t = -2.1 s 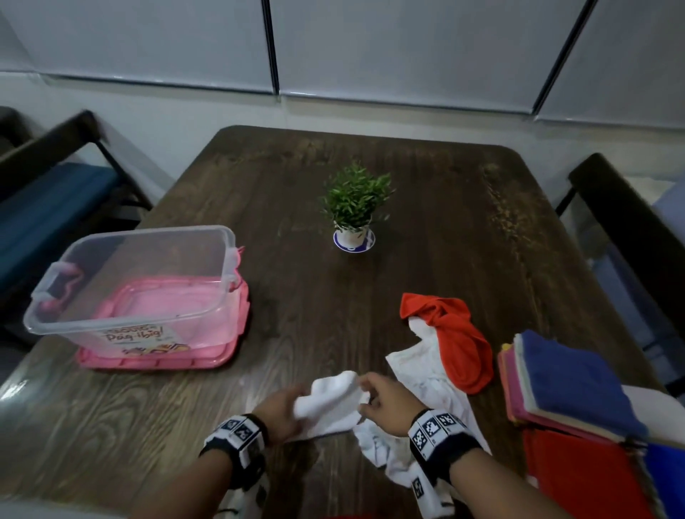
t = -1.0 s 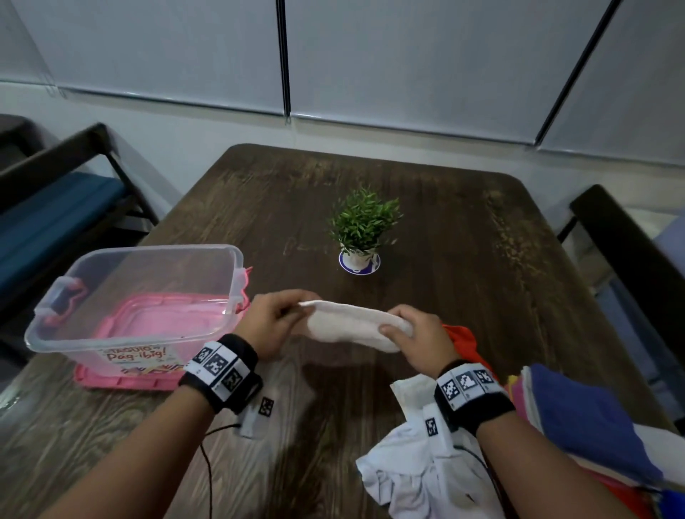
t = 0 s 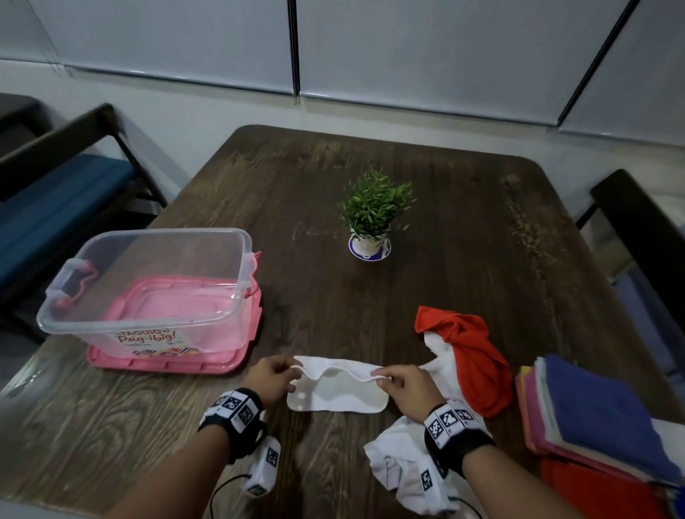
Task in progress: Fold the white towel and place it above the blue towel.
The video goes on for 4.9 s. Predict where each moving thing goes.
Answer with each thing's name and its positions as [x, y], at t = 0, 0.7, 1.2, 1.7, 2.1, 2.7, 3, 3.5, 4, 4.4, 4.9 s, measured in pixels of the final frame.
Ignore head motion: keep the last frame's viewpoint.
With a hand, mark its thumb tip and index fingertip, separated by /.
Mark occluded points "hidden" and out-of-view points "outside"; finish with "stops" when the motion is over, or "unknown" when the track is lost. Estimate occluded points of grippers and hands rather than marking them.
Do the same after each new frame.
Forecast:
small white towel: [337, 385] [346, 317] [335, 428] [325, 427] [323, 427] [320, 393] [334, 333] [329, 389] [328, 398] [336, 386] [336, 401]
left hand: [298, 371]/[301, 373] [295, 311]/[296, 312] [294, 414]/[287, 423] [273, 422]/[278, 414] [275, 411]/[284, 402] [333, 368]/[325, 361] [322, 345]/[326, 334] [326, 380]/[309, 385] [335, 372]/[333, 373] [326, 373]/[339, 362] [324, 412]/[318, 400]
right hand: [378, 381]/[369, 376] [392, 333]/[387, 325] [384, 420]/[388, 424] [372, 407]/[371, 398] [364, 410]/[373, 404] [340, 361]/[344, 343] [349, 349]/[350, 339] [348, 381]/[354, 365] [339, 361]/[339, 355] [339, 375]/[344, 349] [362, 366]/[360, 352]

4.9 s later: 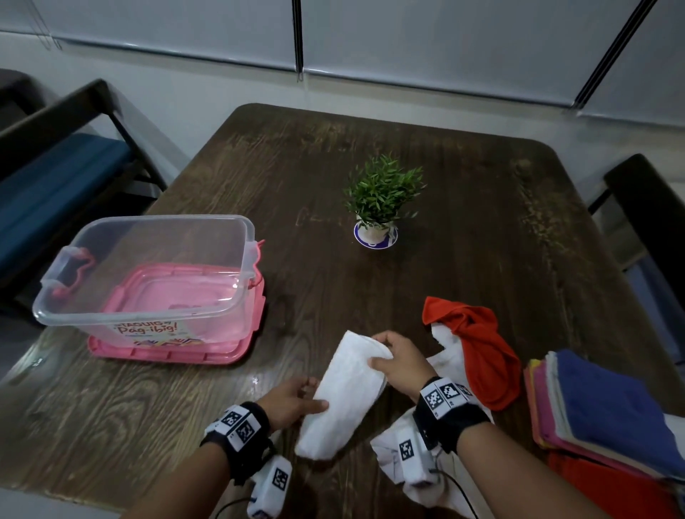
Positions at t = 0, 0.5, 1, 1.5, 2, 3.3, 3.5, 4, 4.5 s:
small white towel: [342, 396] [345, 409] [320, 417] [316, 411] [320, 420] outside outside outside outside
left hand: [331, 407]/[324, 395] [308, 396]/[307, 376] [315, 371]/[316, 394] [289, 396]/[300, 387] [303, 404]/[302, 398] outside outside outside outside
right hand: [369, 361]/[368, 346] [380, 393]/[384, 392] [334, 418]/[327, 403] [340, 408]/[337, 377] [331, 404]/[338, 382] outside outside outside outside

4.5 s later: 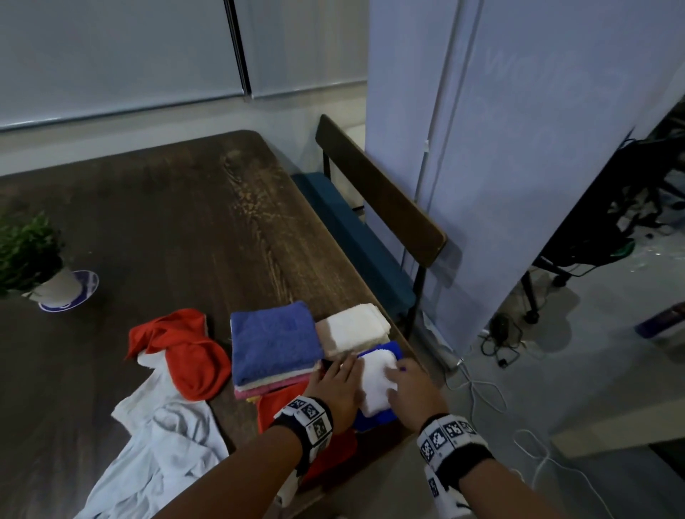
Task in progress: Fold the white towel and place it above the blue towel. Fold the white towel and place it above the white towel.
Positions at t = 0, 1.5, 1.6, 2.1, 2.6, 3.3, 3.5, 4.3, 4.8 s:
small white towel: [377, 381] [342, 378] stops
large thin white towel: [158, 462] [57, 497] outside outside outside outside outside outside outside
left hand: [361, 387]/[358, 354] [68, 419]/[64, 441] [6, 410]/outside outside outside outside outside outside outside
right hand: [389, 383]/[384, 363] [89, 460]/[111, 432] [45, 437]/[73, 422] outside [55, 233]/[57, 237] [140, 280]/[118, 279] [156, 271]/[131, 275] [125, 267]/[125, 283] outside

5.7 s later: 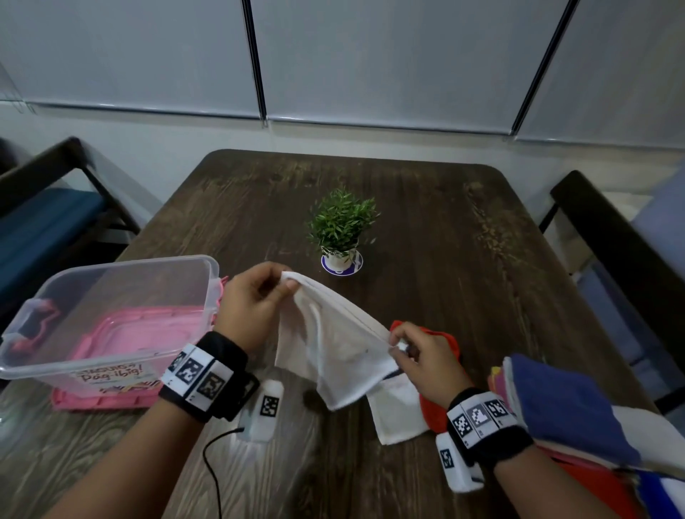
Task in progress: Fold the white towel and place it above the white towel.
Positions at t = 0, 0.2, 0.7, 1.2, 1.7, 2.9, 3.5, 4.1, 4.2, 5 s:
large thin white towel: [332, 340] [317, 312] [299, 336] [323, 318] [324, 316] [331, 456] [326, 442] [325, 440] [329, 438] [330, 442]
left hand: [295, 282]/[293, 284] [264, 271]/[265, 274] [254, 275]/[253, 280] [247, 304]/[250, 311] [253, 307]/[251, 313] [291, 425]/[301, 417] [267, 420]/[278, 420] [274, 464]/[266, 418] [271, 452]/[265, 414] [265, 461]/[263, 430]
right hand: [393, 353]/[392, 350] [404, 326]/[393, 324] [363, 330]/[368, 313] [394, 299]/[393, 301] [396, 312]/[392, 311] [382, 437]/[372, 437] [398, 426]/[391, 423] [373, 419]/[378, 397] [384, 412]/[385, 394] [387, 465]/[396, 434]

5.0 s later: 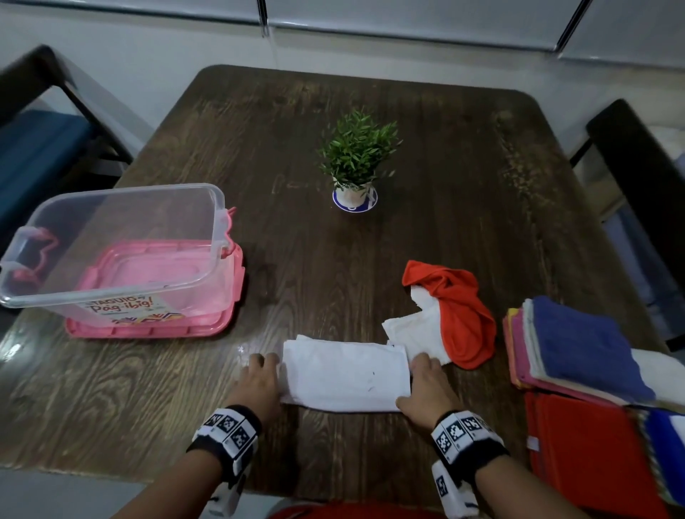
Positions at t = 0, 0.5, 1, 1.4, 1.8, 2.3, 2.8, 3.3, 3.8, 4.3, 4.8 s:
large thin white towel: [345, 375] [341, 375] [336, 402] [352, 293] [342, 347] [347, 356] [347, 358] [347, 359] [347, 402] [456, 347] [586, 369]
left hand: [282, 389]/[278, 362] [316, 393]/[310, 346] [317, 377]/[312, 352] [351, 288]/[343, 273] [319, 385]/[328, 377] [336, 351]/[329, 336] [326, 352]/[317, 317] [341, 369]/[329, 332] [346, 389]/[346, 367] [452, 337]/[429, 302] [557, 361]/[581, 365]
right hand: [401, 396]/[410, 369] [360, 400]/[377, 349] [383, 389]/[382, 376] [367, 289]/[370, 258] [364, 381]/[362, 372] [361, 366]/[365, 347] [368, 352]/[379, 346] [346, 379]/[350, 334] [373, 398]/[376, 374] [478, 338]/[482, 322] [606, 379]/[611, 366]

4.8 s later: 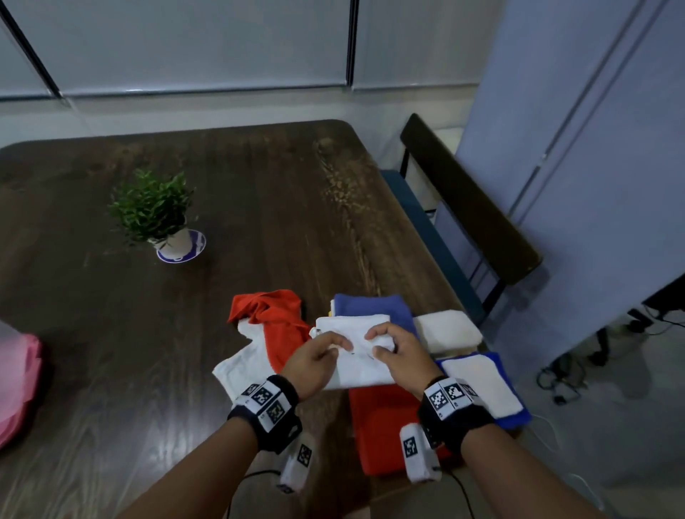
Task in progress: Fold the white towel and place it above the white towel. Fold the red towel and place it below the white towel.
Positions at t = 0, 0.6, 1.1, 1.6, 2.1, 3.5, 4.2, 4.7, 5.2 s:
large thin white towel: [354, 350] [453, 318] [447, 331] stops
red towel: [276, 319] [276, 319] [276, 319] [283, 327] [221, 383] [174, 401] [208, 416] [186, 410] [108, 335]
off-white towel: [243, 365] [243, 365] [243, 365] [263, 359] [218, 450] outside stops
left hand: [334, 352]/[350, 348] [424, 328]/[424, 312] [422, 331]/[420, 315] [293, 346]/[297, 322] [240, 421]/[239, 393] [71, 472]/[89, 464] [135, 412]/[128, 396] [182, 383]/[177, 338] [71, 309]/[64, 281]
right hand: [376, 352]/[367, 341] [472, 320]/[459, 308] [458, 324]/[446, 316] [346, 327]/[342, 329] [265, 413]/[268, 381] [242, 408]/[239, 403] [251, 371]/[269, 349] [220, 378]/[216, 368] [139, 310]/[145, 303]

